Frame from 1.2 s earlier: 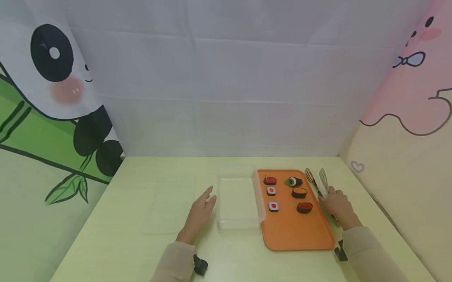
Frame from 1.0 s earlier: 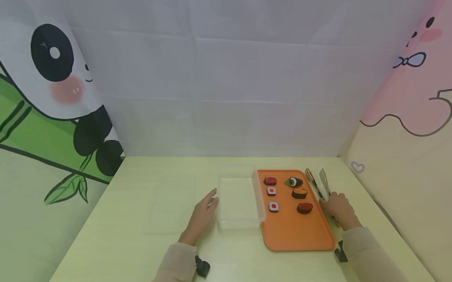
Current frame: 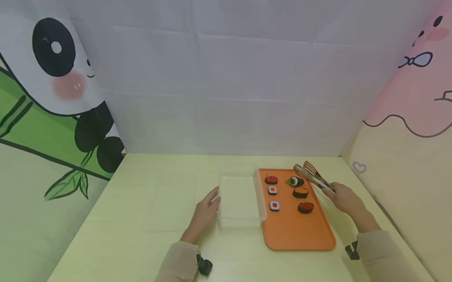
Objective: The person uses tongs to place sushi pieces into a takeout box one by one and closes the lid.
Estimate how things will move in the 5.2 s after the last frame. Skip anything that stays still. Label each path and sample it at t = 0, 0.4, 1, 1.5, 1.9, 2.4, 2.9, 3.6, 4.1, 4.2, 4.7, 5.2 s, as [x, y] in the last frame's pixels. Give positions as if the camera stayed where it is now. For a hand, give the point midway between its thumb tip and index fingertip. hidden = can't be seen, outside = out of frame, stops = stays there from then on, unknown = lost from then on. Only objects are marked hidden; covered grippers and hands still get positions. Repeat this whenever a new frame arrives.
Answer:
metal tongs: [316, 178] [303, 178] [291, 179] [286, 176] [284, 172] [286, 166] [281, 159] [288, 171] [286, 176] [286, 176] [283, 178] [287, 177]
red-topped oval sushi: [271, 179] [271, 179] [271, 179] [270, 178] [270, 178] [266, 168] [266, 178] [266, 178] [266, 178] [266, 178] [267, 177] [270, 176]
right hand: [319, 191] [306, 185] [295, 182] [290, 183] [287, 177] [290, 172] [287, 165] [292, 176] [290, 182] [289, 182] [286, 185] [291, 185]

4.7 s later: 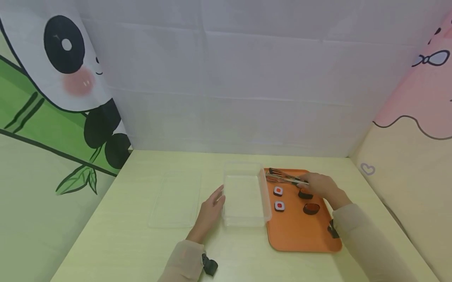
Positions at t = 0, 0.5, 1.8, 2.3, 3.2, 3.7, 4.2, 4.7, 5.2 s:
metal tongs: [289, 178] [293, 177] [276, 173] [297, 180] [298, 192] [298, 185] [288, 182] [280, 186] [297, 187]
red-topped oval sushi: [272, 177] [275, 175] [255, 180] stops
square maki with red center: [278, 191] [278, 191] [278, 191] [278, 191] [279, 189] [279, 181] [268, 177] [260, 182] [259, 193]
right hand: [291, 185] [297, 185] [282, 177] [301, 187] [302, 200] [304, 192] [294, 191] [287, 193] [303, 196]

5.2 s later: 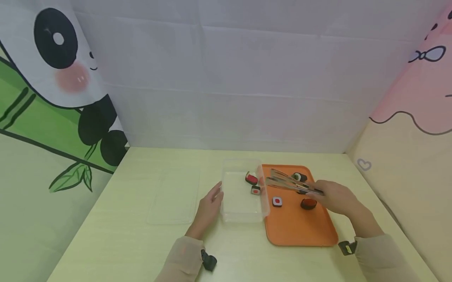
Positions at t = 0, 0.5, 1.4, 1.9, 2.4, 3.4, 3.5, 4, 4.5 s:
metal tongs: [293, 184] [300, 201] [300, 199] [294, 189] [283, 192] [320, 177] [321, 177] [320, 178] [315, 178]
square maki with red center: [277, 201] [277, 201] [277, 195] [271, 185] [261, 189] [256, 200] stops
right hand: [299, 193] [307, 209] [306, 205] [302, 197] [293, 200] [326, 184] [328, 184] [327, 184] [321, 184]

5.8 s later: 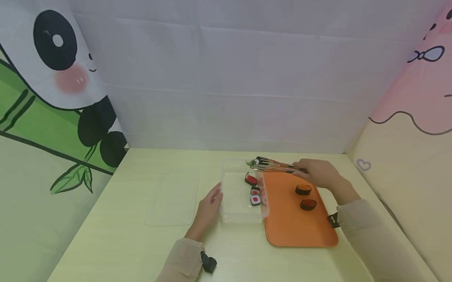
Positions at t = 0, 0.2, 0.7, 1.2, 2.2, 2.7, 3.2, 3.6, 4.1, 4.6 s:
metal tongs: [277, 166] [269, 168] [256, 171] [252, 174] [272, 172] [309, 178] [324, 186] [323, 188] [316, 184] [294, 174]
cone hand roll sushi: [256, 164] [247, 166] [237, 171] [234, 174] stops
orange roe gunkan sushi: [303, 190] [303, 190] [303, 190] [303, 190] [303, 190] [303, 190] [303, 190] [302, 189] [295, 184] [273, 175]
right hand: [287, 172] [278, 172] [266, 177] [260, 178] [280, 177] [316, 186] [330, 192] [329, 195] [323, 190] [304, 182]

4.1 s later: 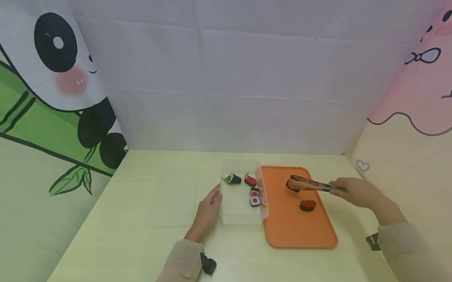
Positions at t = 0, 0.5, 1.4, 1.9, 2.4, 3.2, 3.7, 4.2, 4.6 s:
metal tongs: [315, 185] [293, 175] [252, 181] [248, 181] [265, 178] [317, 189] [330, 201] [324, 201] [311, 191]
orange roe gunkan sushi: [294, 185] [272, 176] [233, 185] [230, 187] stops
dark red roe gunkan sushi: [307, 205] [307, 205] [307, 205] [307, 205] [307, 205] [307, 205] [307, 205] [303, 202] [287, 189]
right hand: [323, 191] [303, 182] [258, 184] [255, 185] [272, 184] [323, 193] [336, 205] [332, 208] [319, 196]

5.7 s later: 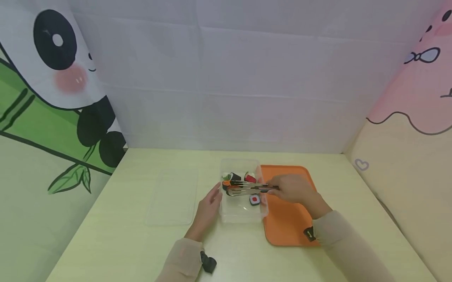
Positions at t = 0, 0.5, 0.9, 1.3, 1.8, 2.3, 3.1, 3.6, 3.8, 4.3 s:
metal tongs: [253, 188] [245, 192] [250, 186] [263, 179] [280, 172] [298, 172] [323, 178] [325, 183] stops
right hand: [262, 191] [257, 194] [260, 189] [268, 186] [281, 183] [298, 182] [320, 188] [323, 192] stops

